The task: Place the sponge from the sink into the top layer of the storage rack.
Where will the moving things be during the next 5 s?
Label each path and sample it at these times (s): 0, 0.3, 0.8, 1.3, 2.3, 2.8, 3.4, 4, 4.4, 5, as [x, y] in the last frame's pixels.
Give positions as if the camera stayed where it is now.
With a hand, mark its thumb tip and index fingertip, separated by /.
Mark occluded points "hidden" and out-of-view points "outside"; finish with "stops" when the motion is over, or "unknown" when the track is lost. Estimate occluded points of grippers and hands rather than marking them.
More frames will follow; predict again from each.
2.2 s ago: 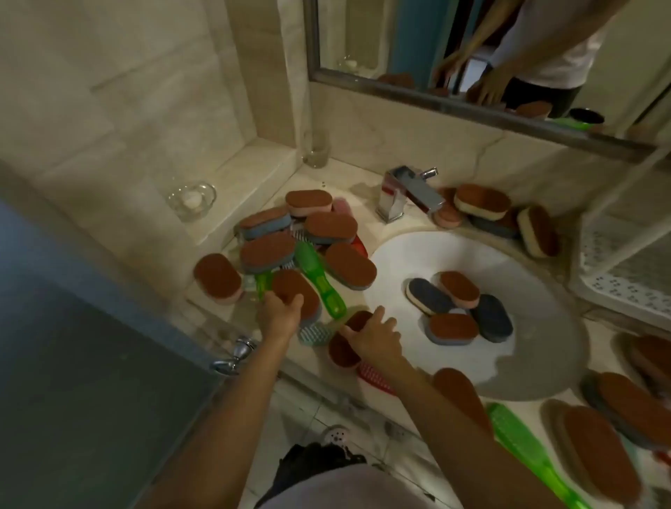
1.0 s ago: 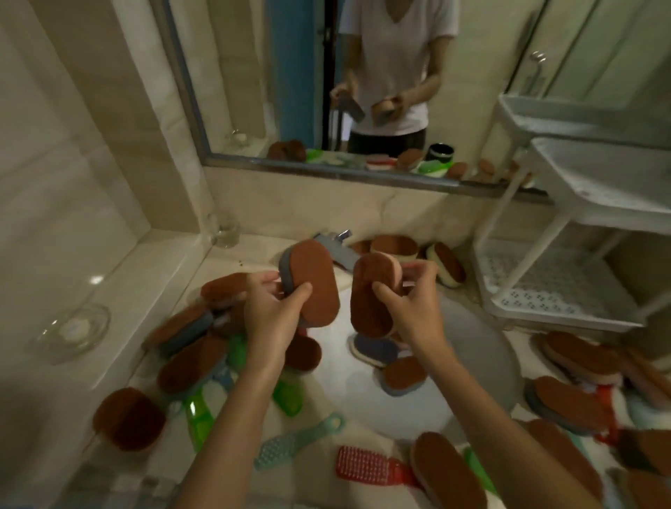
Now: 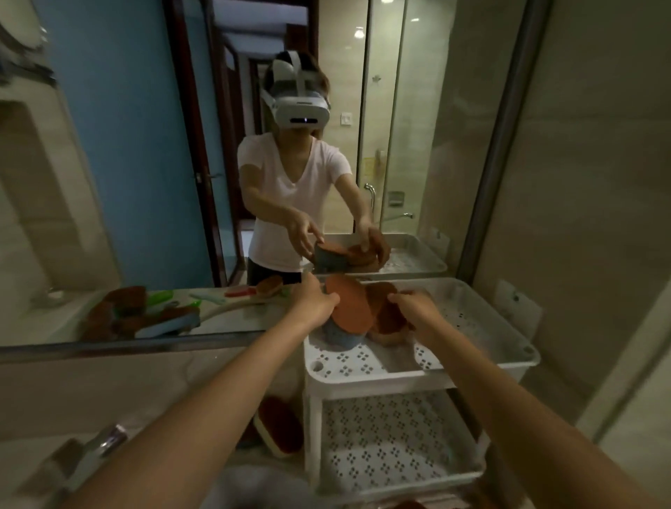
brown and blue oval sponge: [347, 309] [350, 316] [340, 308] [341, 311] hidden hidden hidden hidden [335, 316] [335, 316]
brown and blue oval sponge: outside outside outside outside outside outside outside [166, 349] [351, 273] [353, 290]
brown and grey oval sponge: outside outside outside outside outside outside outside [264, 336] [432, 291] [407, 304]
left hand: [337, 291]/[321, 280] [349, 300]/[346, 277] [349, 329]/[338, 297] [348, 330]/[332, 295] outside outside outside [170, 320]/[168, 317] [339, 261]/[310, 252] [344, 277]/[323, 275]
right hand: [389, 294]/[388, 296] [379, 304]/[386, 290] [368, 332]/[370, 293] [367, 338]/[369, 298] outside outside outside [243, 367]/[287, 343] [420, 300]/[450, 290] [409, 300]/[405, 297]

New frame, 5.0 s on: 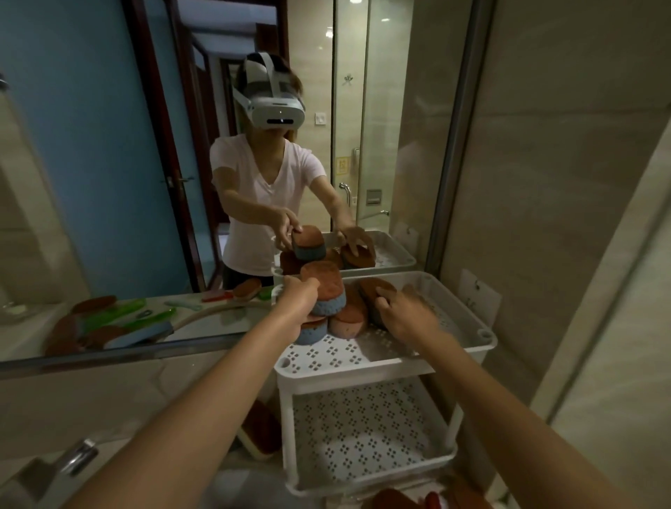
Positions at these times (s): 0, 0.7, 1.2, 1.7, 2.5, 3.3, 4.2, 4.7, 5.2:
brown and blue oval sponge: [323, 288] [376, 272] [419, 285] [412, 290] [418, 297] stops
brown and pink oval sponge: hidden hidden hidden hidden hidden outside outside outside [218, 326]
brown and grey oval sponge: outside outside outside outside outside outside outside outside [320, 317]
left hand: [314, 275]/[294, 275] [374, 267]/[350, 262] [388, 322]/[387, 295] [383, 324]/[385, 295] [219, 324]/[227, 311] outside outside outside [236, 358]/[205, 286]
right hand: [377, 295]/[375, 292] [379, 292]/[389, 277] [418, 297]/[420, 268] [406, 310]/[404, 287] [262, 353]/[254, 340] outside outside outside [315, 351]/[337, 283]

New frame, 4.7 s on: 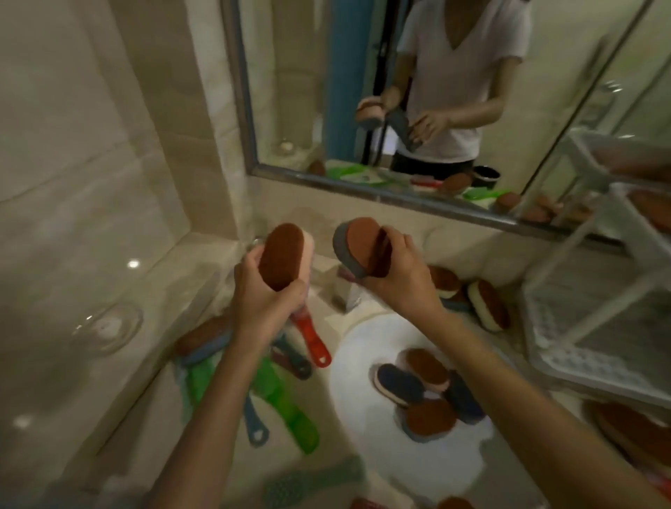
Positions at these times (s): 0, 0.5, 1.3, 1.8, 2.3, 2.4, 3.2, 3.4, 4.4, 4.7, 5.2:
brown and pink oval sponge: [286, 257] outside outside outside outside stops
brown and grey oval sponge: [362, 248] outside outside outside outside stops
worn brown and blue oval sponge: [204, 340] [204, 340] [204, 340] [204, 340] [204, 340] [204, 340] [213, 329] [212, 328] [236, 275] [341, 209] [653, 156]
brown and pink oval sponge: [254, 305] [254, 305] [254, 305] [254, 305] [254, 305] [254, 305] [249, 304] [248, 305] [303, 275] [410, 203] outside
left hand: [298, 278]/[265, 241] outside outside outside [408, 294]/[411, 289] [343, 328]/[352, 326] [225, 339]/[211, 329] [215, 344]/[204, 317] [240, 265]/[221, 273] [340, 194]/[324, 200] [659, 134]/[606, 123]
right hand: [358, 275]/[381, 223] outside outside outside [463, 328]/[440, 311] [398, 346]/[376, 332] [258, 320]/[249, 286] [259, 314]/[246, 279] [284, 275]/[312, 266] [390, 201]/[419, 195] outside

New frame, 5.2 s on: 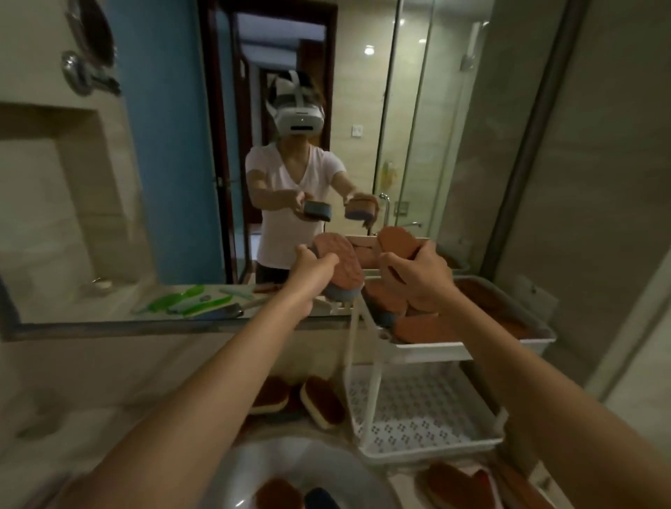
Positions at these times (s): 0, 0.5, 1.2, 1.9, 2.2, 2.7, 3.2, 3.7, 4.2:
worn brown and blue oval sponge: [339, 265] [385, 278] [391, 279] [388, 288] [392, 289] [394, 289] [400, 288] stops
brown and pink oval sponge: [399, 257] [421, 273] [419, 281] [416, 287] [417, 289] [418, 288] [437, 296] stops
left hand: [333, 252]/[311, 245] [384, 266]/[369, 265] [378, 263]/[369, 276] [376, 272]/[378, 264] [406, 274]/[383, 268] [395, 266]/[384, 267] [369, 395]/[375, 385] outside outside
right hand: [383, 250]/[417, 244] [409, 268]/[437, 263] [426, 271]/[429, 261] [418, 280]/[414, 270] [419, 280]/[413, 279] [426, 276]/[419, 265] [421, 437]/[407, 417] outside outside

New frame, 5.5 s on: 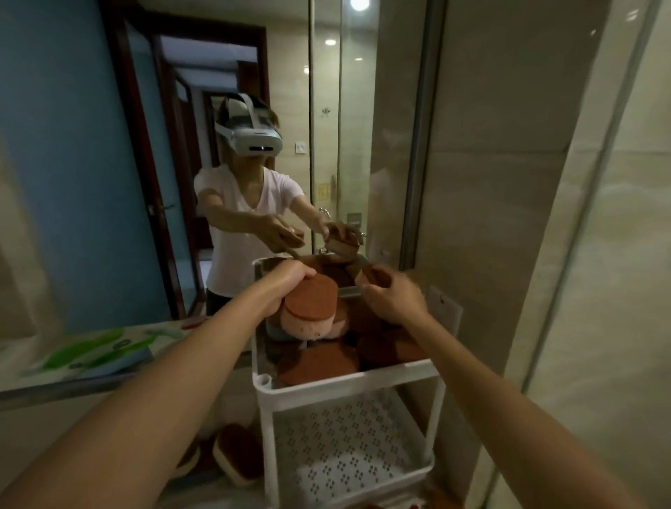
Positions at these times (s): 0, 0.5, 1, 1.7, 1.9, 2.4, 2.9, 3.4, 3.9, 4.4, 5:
brown and pink oval sponge: [310, 305] [308, 304] [310, 306] [367, 266] [392, 280] [392, 294] [390, 294] [398, 301] stops
brown and yellow oval sponge: [371, 279] [349, 293] [352, 298] [364, 306] stops
left hand: [316, 269]/[319, 277] [308, 274]/[308, 283] [306, 275]/[309, 282] [339, 240]/[335, 240] [354, 282]/[351, 271] [360, 306]/[352, 288] [358, 299]/[351, 288] [321, 388]/[327, 389] outside outside outside/[276, 506]
right hand: [361, 278]/[365, 275] [341, 289]/[346, 283] [350, 307]/[348, 290] [365, 282]/[379, 252] [383, 279]/[399, 261] [384, 305]/[383, 284] [388, 315]/[384, 286] [348, 475]/[334, 443] outside outside outside/[366, 505]

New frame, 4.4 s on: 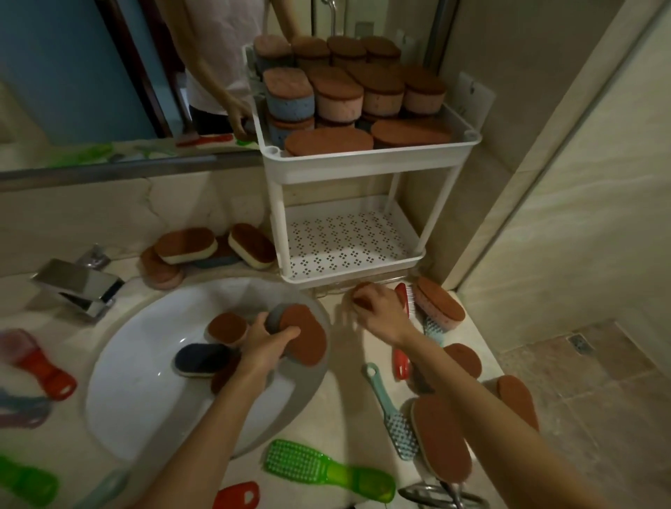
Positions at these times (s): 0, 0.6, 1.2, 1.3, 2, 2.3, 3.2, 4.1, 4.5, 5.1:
brown and blue oval sponge: [298, 333] [299, 304] [281, 42] [274, 29] [295, 57] [295, 48] [291, 57] [291, 66] stops
brown and pink oval sponge: [364, 299] [354, 285] [376, 55] [366, 32] [340, 43] [339, 50] [338, 60] [345, 70] stops
brown and yellow oval sponge: [440, 437] [440, 437] [440, 437] [440, 437] [440, 437] [440, 437] [440, 437] [440, 437] [432, 427] [371, 399]
left hand: [298, 327]/[282, 315] [306, 285]/[292, 260] [285, 10]/[244, 3] outside [266, 23]/[252, 40] [324, 75]/[266, 18] [311, 98]/[289, 36] [321, 206]/[326, 198] [360, 430]/[362, 425] [368, 395]/[351, 384]
right hand: [348, 310]/[352, 295] [356, 307]/[367, 269] [363, 105]/[406, 53] [355, 68]/[397, 33] [328, 62]/[348, 40] [331, 74]/[346, 35] [330, 81]/[337, 44] [375, 286]/[368, 265] [415, 455]/[446, 413] [412, 441]/[404, 395]

